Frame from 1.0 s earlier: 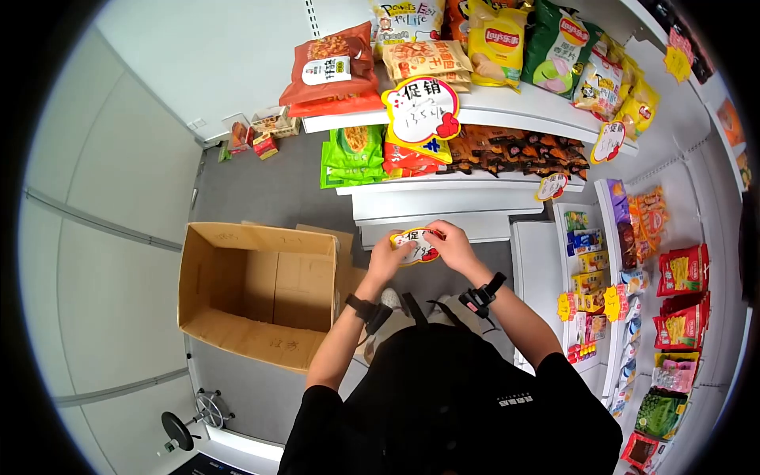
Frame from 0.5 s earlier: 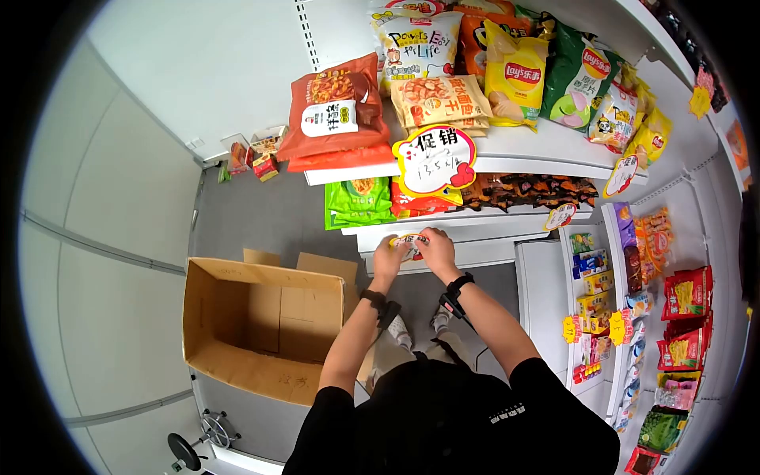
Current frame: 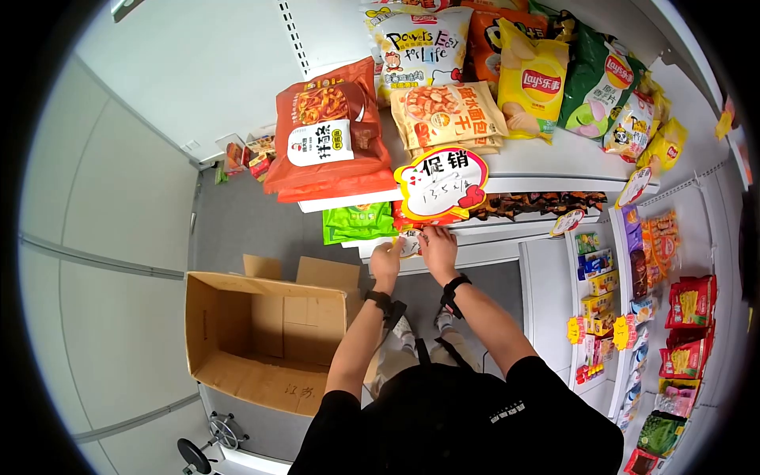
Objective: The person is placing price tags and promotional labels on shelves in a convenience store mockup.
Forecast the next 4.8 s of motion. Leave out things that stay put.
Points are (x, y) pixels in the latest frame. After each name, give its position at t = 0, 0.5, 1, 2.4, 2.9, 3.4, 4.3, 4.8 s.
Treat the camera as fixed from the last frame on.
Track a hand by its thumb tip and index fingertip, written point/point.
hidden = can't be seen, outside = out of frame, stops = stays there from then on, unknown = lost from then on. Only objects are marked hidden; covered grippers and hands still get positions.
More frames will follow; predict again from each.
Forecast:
left hand: (402, 239)/(394, 247) (405, 239)/(390, 246) (410, 239)/(394, 246) (400, 267)/(393, 285) (432, 334)/(423, 328) (449, 398)/(446, 390) (356, 473)/(359, 465) outside
right hand: (419, 238)/(426, 233) (415, 240)/(427, 230) (418, 239)/(430, 229) (493, 282)/(492, 286) (542, 343)/(538, 344) (562, 393)/(558, 391) (496, 463)/(492, 461) outside

